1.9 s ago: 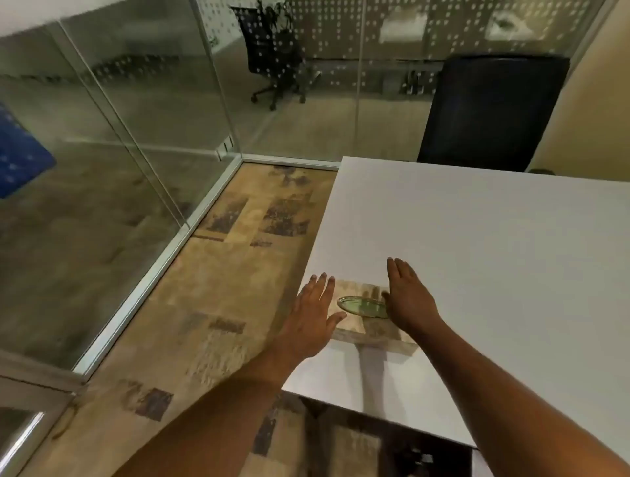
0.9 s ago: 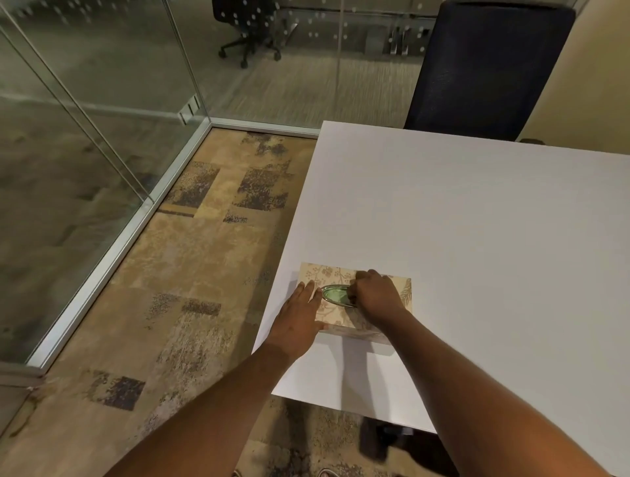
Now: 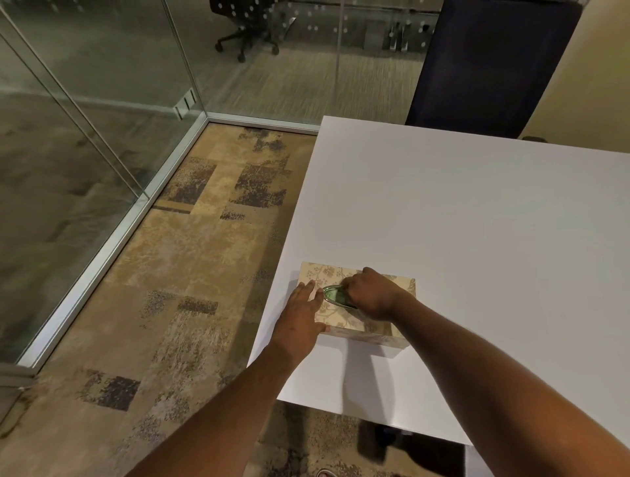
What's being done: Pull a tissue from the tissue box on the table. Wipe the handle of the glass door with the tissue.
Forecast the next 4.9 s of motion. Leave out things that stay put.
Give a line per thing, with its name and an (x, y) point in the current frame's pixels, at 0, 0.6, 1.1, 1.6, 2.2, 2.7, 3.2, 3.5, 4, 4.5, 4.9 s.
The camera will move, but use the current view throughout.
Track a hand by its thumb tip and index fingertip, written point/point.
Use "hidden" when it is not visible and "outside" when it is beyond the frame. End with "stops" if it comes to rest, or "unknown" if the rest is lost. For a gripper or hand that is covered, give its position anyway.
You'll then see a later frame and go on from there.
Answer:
white paper tissue: hidden (357, 293) (355, 257) (355, 259) (350, 239) (230, 248) outside outside outside outside outside
left hand: (326, 320)/(321, 282) (338, 325)/(321, 285) (367, 268)/(357, 276) (347, 240)/(354, 249) (348, 236)/(342, 230) (211, 219)/(216, 215) outside outside outside outside outside
right hand: (350, 294)/(353, 298) (381, 285)/(371, 288) (371, 236)/(364, 241) (369, 261)/(365, 262) (378, 223)/(377, 227) (237, 204)/(235, 220) outside outside outside outside outside

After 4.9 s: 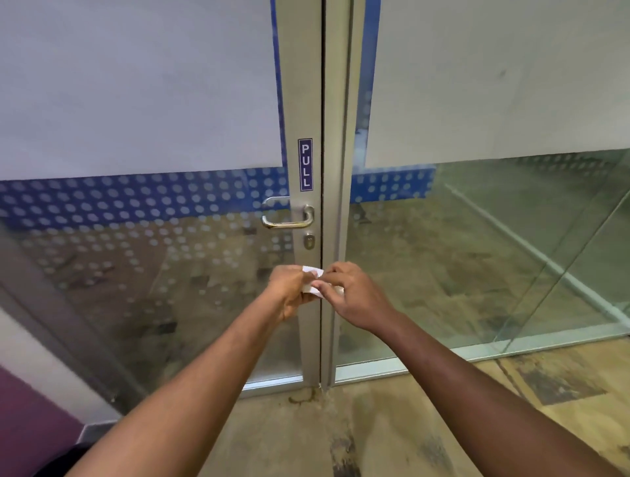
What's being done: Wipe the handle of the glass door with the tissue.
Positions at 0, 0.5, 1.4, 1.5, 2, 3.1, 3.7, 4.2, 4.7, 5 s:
white paper tissue: (314, 279) (303, 244) (303, 197) (308, 197) (302, 205) (297, 219) (275, 222) (259, 222) stops
left hand: (318, 276)/(326, 275) (296, 226)/(300, 233) (257, 187)/(260, 179) (256, 185)/(255, 170) (242, 162)/(226, 132) (234, 160)/(221, 131) stops
right hand: (316, 284)/(317, 283) (298, 241)/(305, 228) (303, 191)/(308, 198) (305, 189)/(313, 197) (307, 210)/(300, 206) (304, 233)/(310, 215) (285, 227)/(282, 212) (272, 238)/(266, 214) (259, 228)/(258, 212) (270, 230)/(262, 218)

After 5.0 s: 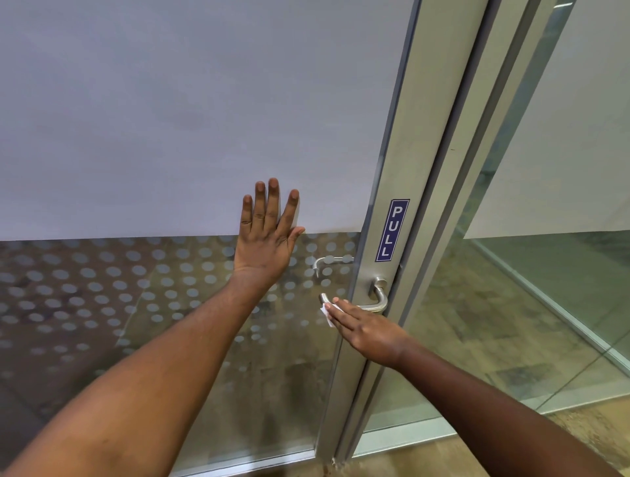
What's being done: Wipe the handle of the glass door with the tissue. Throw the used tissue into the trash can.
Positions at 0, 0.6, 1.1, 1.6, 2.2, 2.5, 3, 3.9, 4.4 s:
white paper tissue: (327, 309) (393, 300) (388, 297) (371, 299) (330, 310) (308, 301) (318, 303) (269, 333) (252, 351)
left hand: (300, 225)/(287, 187) (298, 225)/(286, 188) (301, 225)/(291, 186) (300, 224)/(290, 188) (301, 226)/(290, 188) (300, 227)/(289, 188) (309, 279)/(319, 265) (247, 333)/(255, 323) (221, 365)/(233, 360)
right hand: (341, 323)/(326, 301) (409, 316)/(395, 298) (393, 299)/(382, 288) (375, 300)/(364, 298) (338, 319)/(328, 304) (315, 311)/(308, 305) (322, 303)/(317, 292) (296, 320)/(286, 324) (277, 349)/(273, 342)

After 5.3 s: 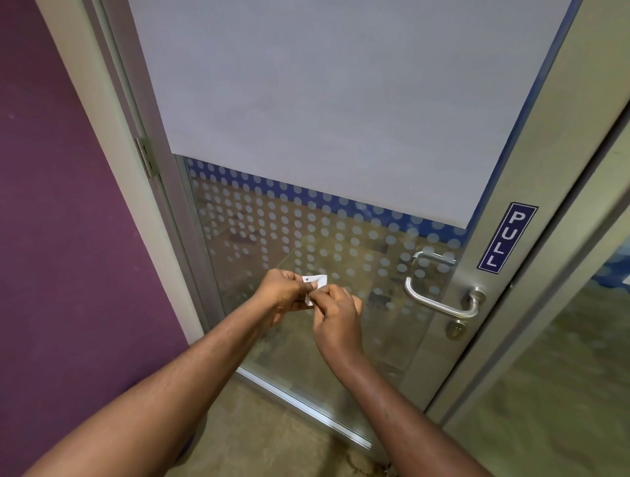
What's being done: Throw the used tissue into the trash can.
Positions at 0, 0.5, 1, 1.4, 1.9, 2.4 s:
white paper tissue: (315, 286) (306, 294) (240, 300) (177, 306) (125, 347) (119, 369)
left hand: (317, 286)/(314, 282) (301, 300)/(305, 292) (232, 306)/(231, 305) (168, 309)/(167, 307) (96, 346)/(104, 348) (71, 379)/(81, 377)
right hand: (317, 305)/(307, 296) (309, 301)/(316, 301) (247, 306)/(245, 302) (184, 309)/(177, 302) (135, 345)/(131, 344) (130, 368)/(125, 368)

